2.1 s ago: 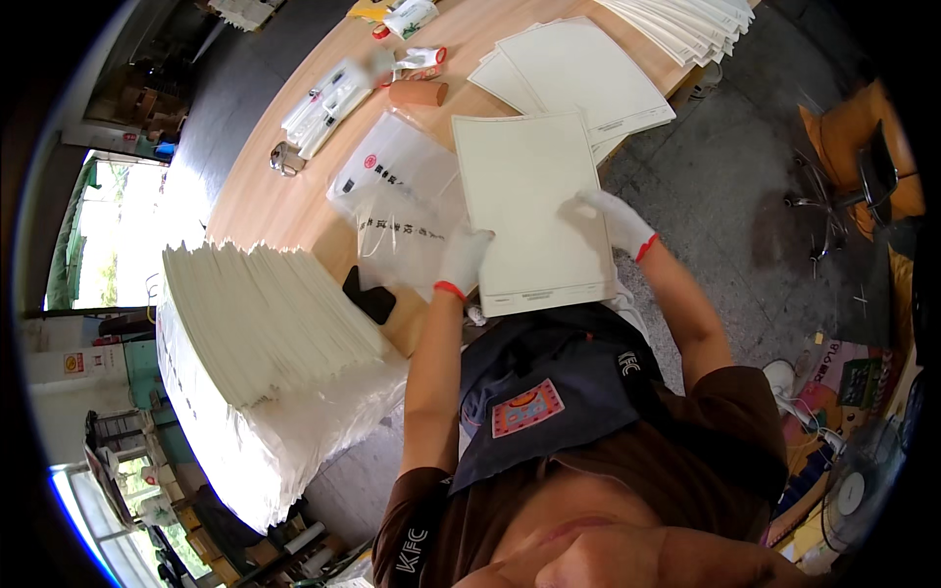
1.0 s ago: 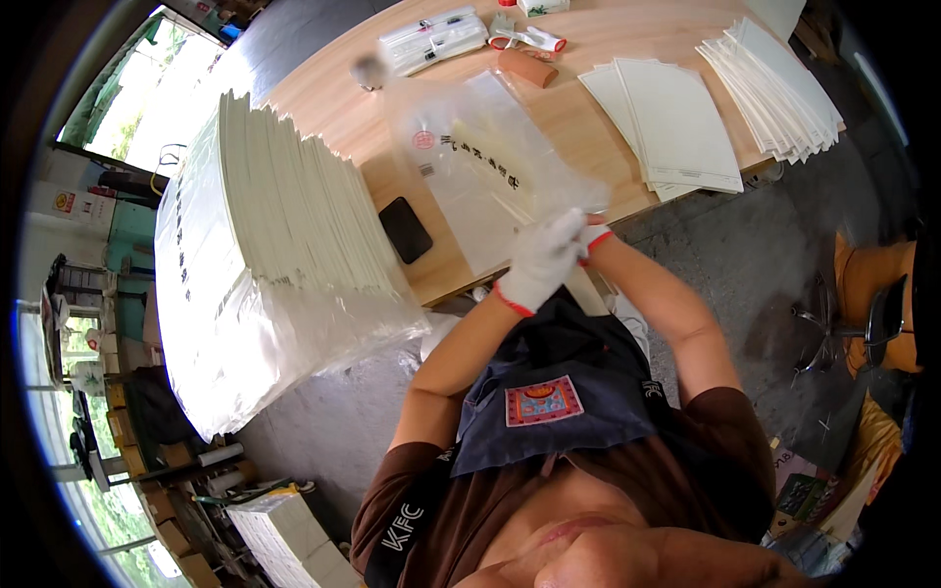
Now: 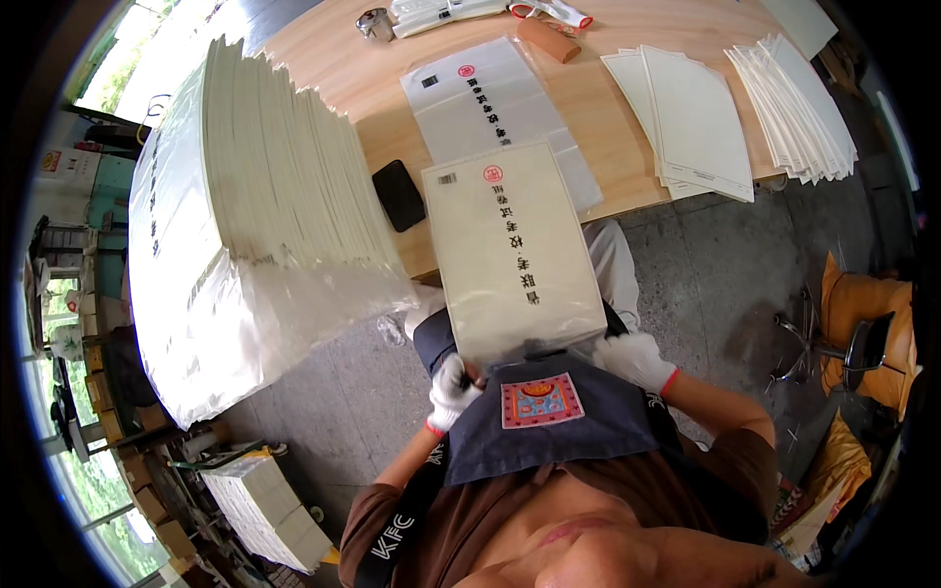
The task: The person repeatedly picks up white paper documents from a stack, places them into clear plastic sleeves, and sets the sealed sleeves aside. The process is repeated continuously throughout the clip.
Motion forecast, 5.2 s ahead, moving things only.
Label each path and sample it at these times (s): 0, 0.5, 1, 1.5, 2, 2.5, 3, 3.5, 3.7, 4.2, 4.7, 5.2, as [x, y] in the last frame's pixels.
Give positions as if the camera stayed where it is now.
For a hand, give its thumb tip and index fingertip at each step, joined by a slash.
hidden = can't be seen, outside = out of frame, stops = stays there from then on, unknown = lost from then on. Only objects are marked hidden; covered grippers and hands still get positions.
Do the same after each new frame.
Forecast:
white paper document: [512, 253] [509, 188] [208, 181] [169, 194] stops
clear printed plastic sleeve: [512, 253] [513, 198] [224, 213] [163, 228] stops
white paper document: [698, 121] [698, 121] [698, 121] [698, 121] [698, 121] [698, 121] [698, 121] [699, 120] [701, 120] [611, 199] [623, 179] [568, 232]
clear printed plastic sleeve: [497, 129] [497, 129] [497, 129] [497, 129] [498, 137] [514, 156] [543, 184] [509, 141] [517, 144] [500, 144] [518, 170] [512, 143]
left hand: [477, 372]/[469, 376] [466, 284]/[466, 288] [176, 442]/[164, 414] [284, 382]/[263, 372] [521, 200]/[517, 199] [458, 113]/[462, 104] [605, 262]/[628, 247] [552, 175]/[555, 171] [587, 178]/[590, 171] [576, 194]/[580, 181] [501, 125]/[515, 107] [545, 316]/[556, 308]
right hand: [601, 353]/[611, 353] [603, 248]/[600, 246] [391, 177]/[378, 183] [332, 230]/[367, 264] [541, 273]/[539, 290] [547, 191]/[551, 191] [507, 190]/[503, 177] [660, 170]/[667, 171] [672, 170]/[676, 171] [661, 215]/[647, 207] [650, 248]/[656, 225] [592, 218]/[578, 221]

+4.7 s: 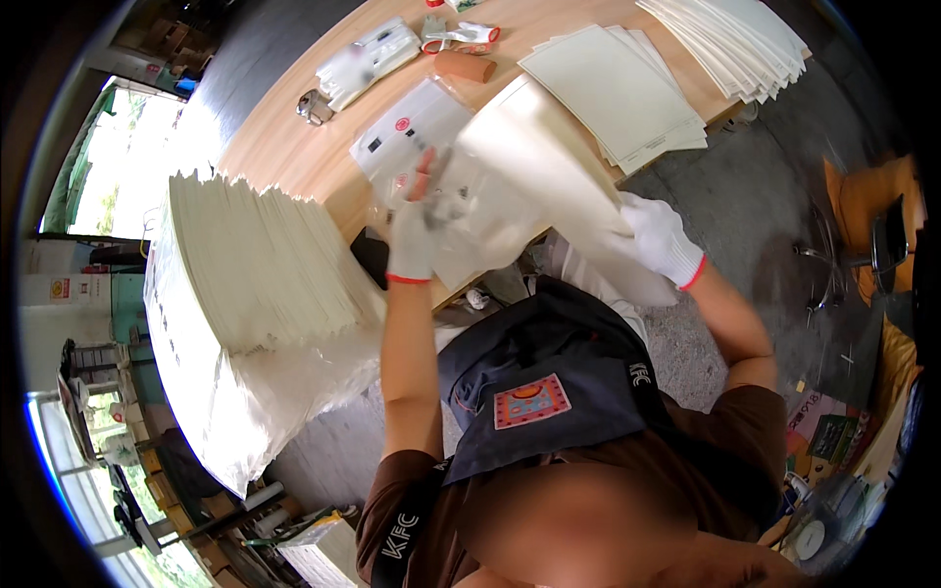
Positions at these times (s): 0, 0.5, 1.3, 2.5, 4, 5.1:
white paper document: [559, 179] [524, 249] [491, 263] [461, 219] [175, 316] [175, 316]
clear printed plastic sleeve: [463, 206] [429, 193] [467, 237] [465, 234] [177, 345] [177, 345]
clear printed plastic sleeve: [438, 169] [438, 169] [438, 169] [438, 169] [448, 177] [458, 185]
left hand: [425, 175]/[436, 151] [521, 333]/[527, 323] [487, 306]/[489, 302] [455, 308]/[459, 310] [494, 225]/[484, 223] [541, 231]/[552, 213]
right hand: [605, 236]/[605, 211] [538, 228]/[530, 234] [565, 248]/[567, 237] [558, 242]/[552, 251] [510, 303]/[515, 306] [468, 223]/[467, 202]

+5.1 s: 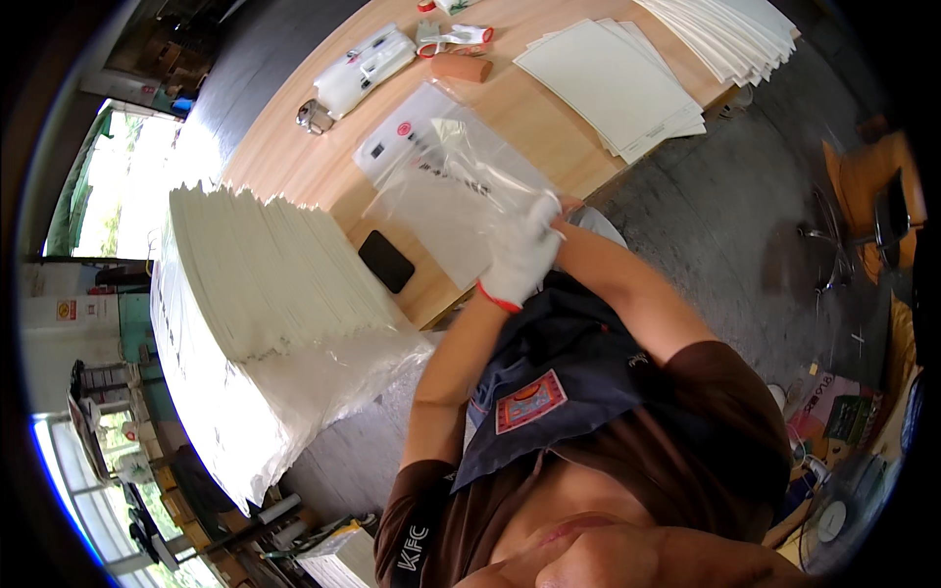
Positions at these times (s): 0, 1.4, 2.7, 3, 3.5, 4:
white paper document: [600, 85] [568, 186] [474, 247] [487, 266] [485, 251] [476, 213]
clear printed plastic sleeve: [463, 184] [460, 223] [445, 217] [474, 237] [490, 249] [487, 224]
left hand: [549, 224]/[558, 205] [588, 252]/[560, 206] [520, 273]/[521, 261] [481, 330]/[476, 326] [488, 356]/[481, 364] [466, 303]/[470, 309]
right hand: [475, 221]/[473, 200] [567, 215]/[570, 203] [549, 279]/[538, 254] [585, 263]/[589, 255] [600, 310]/[603, 300] [569, 234]/[564, 235]

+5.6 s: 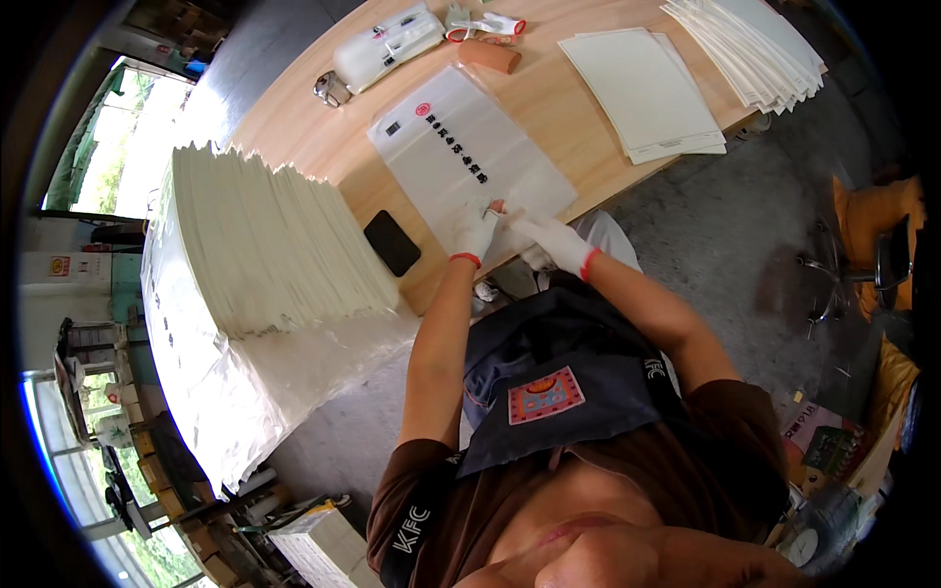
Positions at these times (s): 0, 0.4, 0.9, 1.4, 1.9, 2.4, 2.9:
white paper document: [640, 93] [640, 93] [640, 93] [648, 92] [582, 196] [610, 186] [553, 232]
clear printed plastic sleeve: [469, 162] [482, 189] [475, 177] [471, 174] [439, 204] [481, 201] [486, 172]
left hand: [499, 204]/[497, 209] [452, 151]/[452, 145] [557, 232]/[559, 215] [550, 193]/[551, 183] [548, 217]/[549, 215] [521, 193]/[524, 164] [540, 278]/[547, 264]
right hand: [521, 223]/[518, 238] [548, 215]/[542, 195] [522, 238]/[515, 221] [642, 154]/[647, 151] [637, 204]/[626, 201] [628, 229]/[630, 220] [569, 225]/[566, 224]

